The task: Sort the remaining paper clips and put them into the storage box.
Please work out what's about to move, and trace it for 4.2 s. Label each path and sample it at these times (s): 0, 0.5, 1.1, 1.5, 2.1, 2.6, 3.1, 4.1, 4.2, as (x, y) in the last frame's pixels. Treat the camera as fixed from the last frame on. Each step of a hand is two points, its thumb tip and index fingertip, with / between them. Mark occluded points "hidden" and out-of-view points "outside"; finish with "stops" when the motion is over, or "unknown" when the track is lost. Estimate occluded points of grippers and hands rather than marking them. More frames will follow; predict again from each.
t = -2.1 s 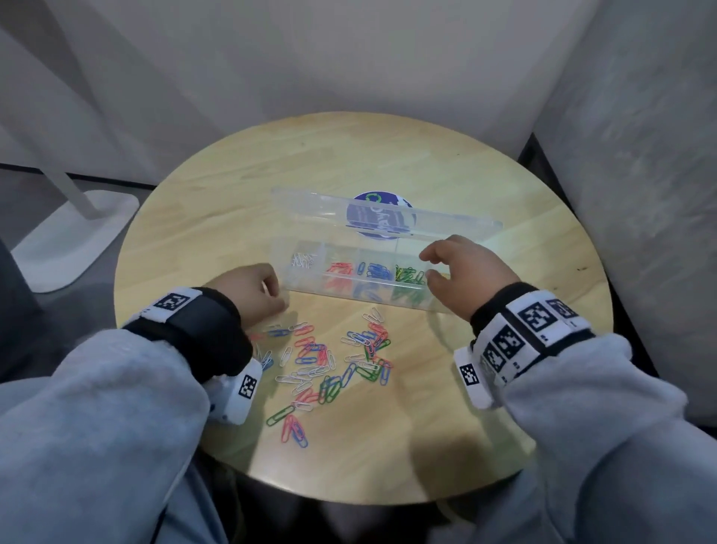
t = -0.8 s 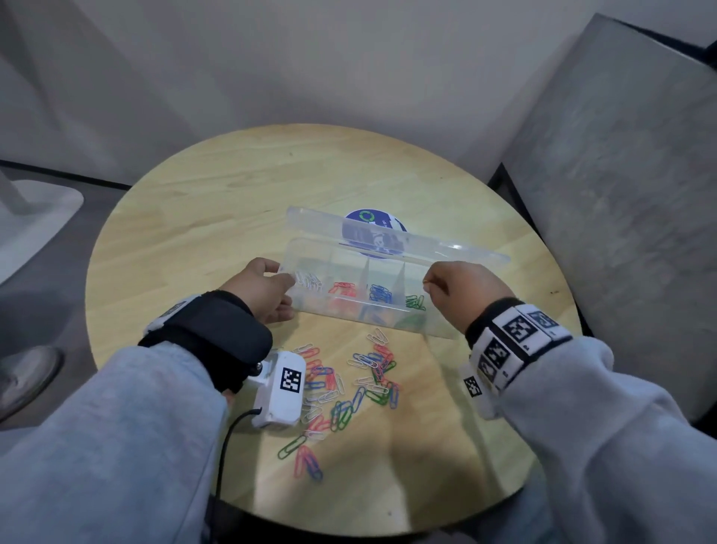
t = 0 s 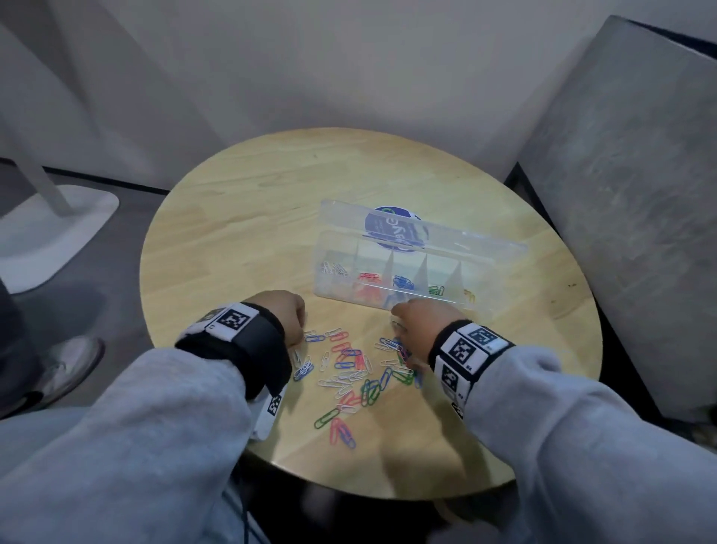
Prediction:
bunch of white paper clips: hidden hidden (291, 323) (295, 324) (303, 324) (309, 325) (292, 328) hidden hidden
bunch of white paper clips: hidden hidden hidden (419, 343) (399, 353) hidden hidden hidden hidden
left hand: (295, 333)/(301, 330) (298, 337)/(299, 338) (286, 322)/(292, 329) (309, 333)/(286, 349) (316, 375)/(295, 371) (315, 315)/(310, 310) (325, 312)/(323, 318) (327, 348)/(312, 352) (328, 358)/(314, 355)
right hand: (402, 334)/(397, 323) (402, 332)/(390, 326) (404, 343)/(397, 342) (407, 334)/(402, 337) (372, 341)/(388, 343) (353, 377)/(369, 362) (367, 368)/(375, 362) (362, 357)/(357, 344) (355, 360)/(347, 347)

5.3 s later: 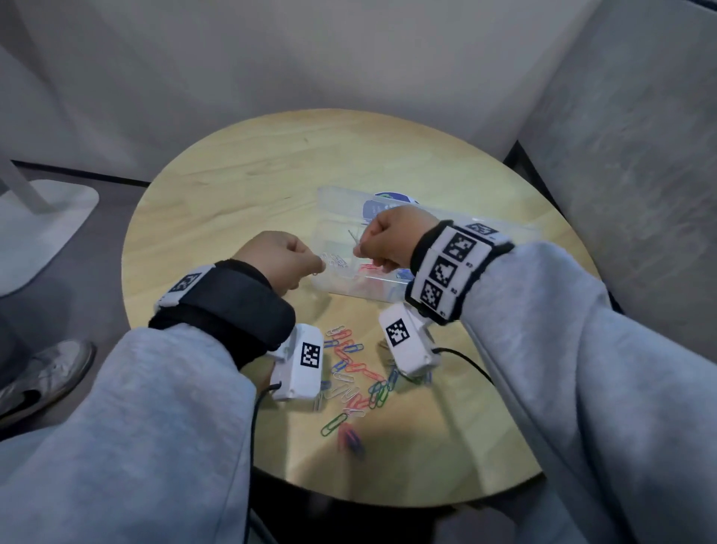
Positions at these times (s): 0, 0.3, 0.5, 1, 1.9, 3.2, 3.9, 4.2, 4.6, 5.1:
left hand: (326, 262)/(311, 267) (324, 217)/(328, 215) (327, 203)/(333, 210) (344, 301)/(343, 304) (332, 341)/(333, 342) (319, 401)/(331, 402) (346, 357)/(340, 357) (326, 305)/(330, 304) (342, 292)/(336, 292) (347, 387)/(347, 366)
right hand: (351, 250)/(361, 247) (355, 249)/(349, 227) (379, 267)/(364, 252) (408, 342)/(405, 331) (397, 352)/(399, 349) (380, 362)/(382, 349) (431, 338)/(429, 330) (442, 341)/(432, 336) (412, 362)/(412, 356) (422, 347)/(425, 345)

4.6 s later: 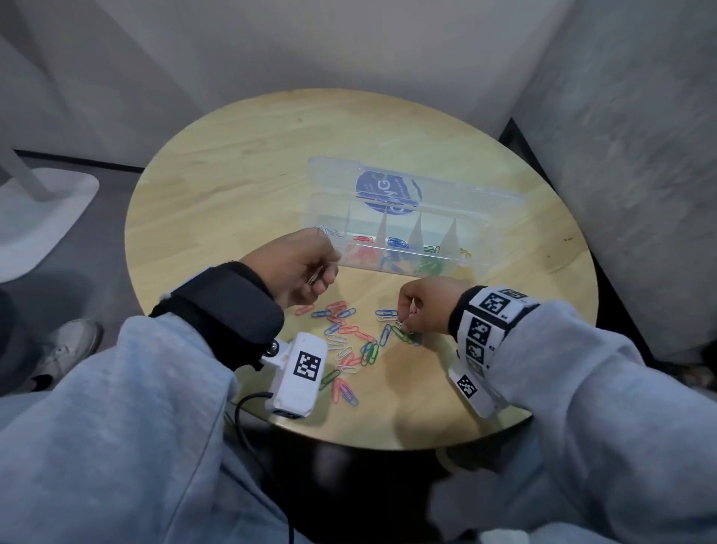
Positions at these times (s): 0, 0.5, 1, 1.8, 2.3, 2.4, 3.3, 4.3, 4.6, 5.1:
bunch of white paper clips: (317, 275) hidden hidden hidden (307, 259) (306, 267) hidden (292, 256) (295, 222) (322, 215)
bunch of white paper clips: (412, 306) (415, 304) (418, 301) (400, 303) (397, 311) (396, 313) (389, 329) hidden hidden hidden
left hand: (332, 255)/(326, 253) (340, 346)/(340, 326) (338, 346)/(336, 334) (338, 273)/(331, 273) (316, 245)/(307, 245) (330, 241)/(309, 249) (322, 337)/(323, 336) (300, 249)/(288, 252) (295, 215)/(288, 218) (326, 188)/(330, 185)
right hand: (402, 324)/(402, 319) (411, 310)/(413, 307) (417, 299)/(407, 299) (388, 319)/(392, 313) (389, 317)/(387, 312) (393, 317)/(391, 316) (375, 327)/(369, 327) (365, 291)/(371, 282) (342, 222)/(340, 213) (380, 239)/(363, 229)

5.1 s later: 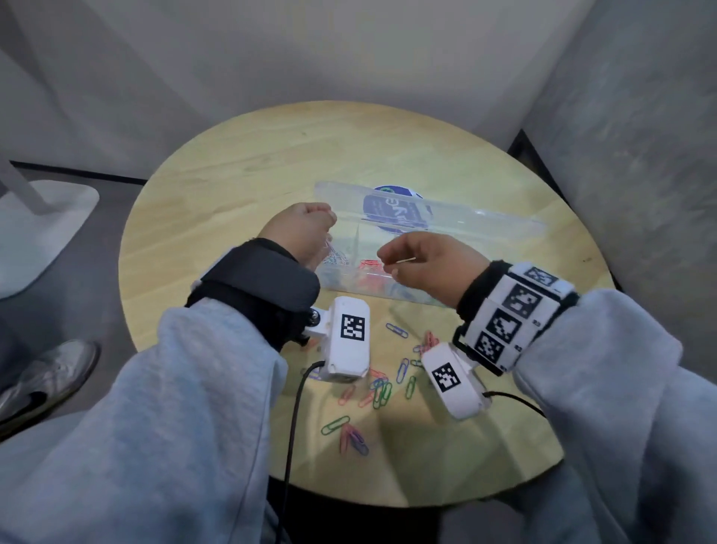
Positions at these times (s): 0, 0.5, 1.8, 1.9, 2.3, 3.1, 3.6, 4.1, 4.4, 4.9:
bunch of blue paper clips: hidden hidden hidden hidden hidden hidden hidden (311, 342) (336, 333) hidden
bunch of blue paper clips: hidden hidden hidden hidden hidden (435, 348) (491, 355) hidden hidden hidden
left hand: (334, 214)/(338, 212) (306, 245)/(311, 245) (324, 369)/(321, 360) (324, 369)/(323, 360) (327, 327)/(319, 319) (324, 356)/(325, 349) (329, 353)/(328, 353) (319, 332)/(347, 337) (340, 319)/(348, 329) (342, 346)/(342, 363)
right hand: (392, 270)/(374, 259) (409, 314)/(394, 315) (435, 333)/(423, 337) (429, 337)/(420, 340) (417, 369)/(405, 366) (445, 346)/(438, 340) (469, 337)/(473, 344) (442, 362)/(436, 353) (433, 371)/(416, 362) (442, 359)/(442, 357)

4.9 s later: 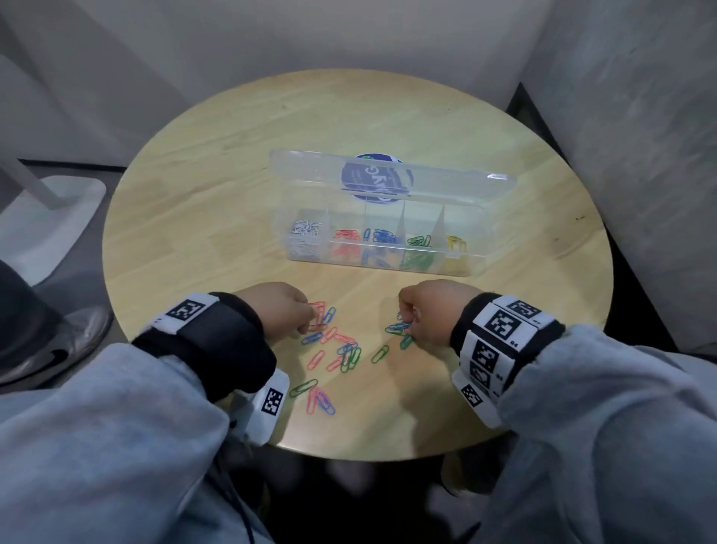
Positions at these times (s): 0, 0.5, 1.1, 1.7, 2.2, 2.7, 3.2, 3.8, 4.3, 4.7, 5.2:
bunch of blue paper clips: hidden hidden hidden (428, 290) (426, 293) (424, 297) (427, 312) (426, 312) (425, 313) (412, 306) (393, 312)
left hand: (310, 314)/(306, 330) (312, 343)/(308, 336) (323, 307)/(314, 301) (316, 268)/(326, 283) (332, 310)/(324, 306) (328, 314)/(319, 319) (315, 284)/(309, 279) (339, 404)/(341, 390) (330, 400)/(330, 393) (336, 325)/(329, 321) (317, 294)/(309, 283)
right hand: (413, 324)/(411, 321) (408, 330)/(410, 328) (411, 311)/(416, 308) (416, 309)/(411, 308) (419, 323)/(407, 319) (415, 320)/(417, 314) (413, 303)/(409, 308) (419, 345)/(410, 344) (420, 332)/(418, 331) (404, 325)/(395, 320) (367, 336)/(384, 328)

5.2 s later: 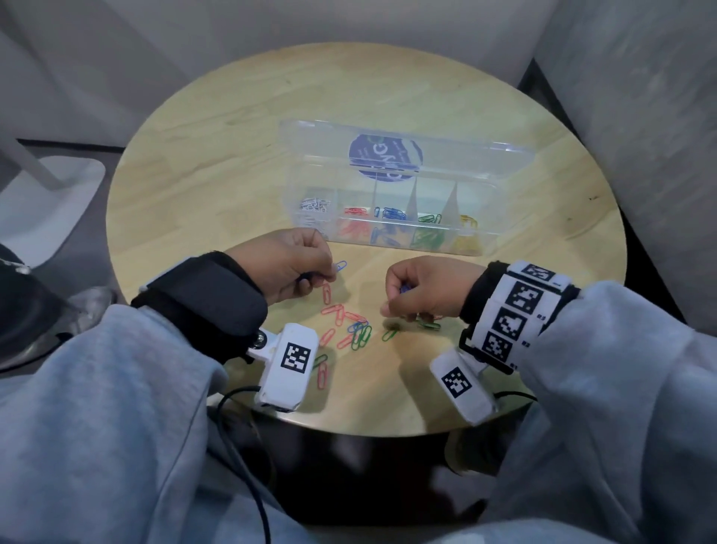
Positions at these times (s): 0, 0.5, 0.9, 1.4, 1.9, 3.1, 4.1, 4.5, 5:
bunch of blue paper clips: (311, 275) (312, 268) (312, 263) (306, 260) (289, 272) (392, 216) stops
bunch of blue paper clips: (407, 288) (403, 288) (401, 288) (397, 288) (424, 284) (392, 216) stops
bunch of green paper clips: (361, 337) (361, 337) (361, 337) (361, 337) (361, 337) (361, 337) (419, 336) (416, 312) (413, 280)
bunch of green paper clips: (420, 318) (420, 318) (420, 318) (420, 318) (420, 318) (420, 318) (418, 318) (432, 301) (453, 277)
left hand: (327, 270)/(321, 258) (337, 271)/(337, 264) (320, 253)/(323, 250) (314, 238)/(316, 239) (294, 257)/(311, 266) (364, 215)/(349, 213) (389, 327)/(362, 315) (392, 322)/(380, 322) (394, 318)/(380, 316)
right hand: (379, 313)/(397, 305) (356, 320)/(344, 319) (366, 317)/(360, 321) (398, 294)/(402, 292) (416, 274)/(402, 272) (472, 245)/(453, 240) (426, 305)/(429, 309) (435, 315)/(446, 305) (445, 276)/(452, 272)

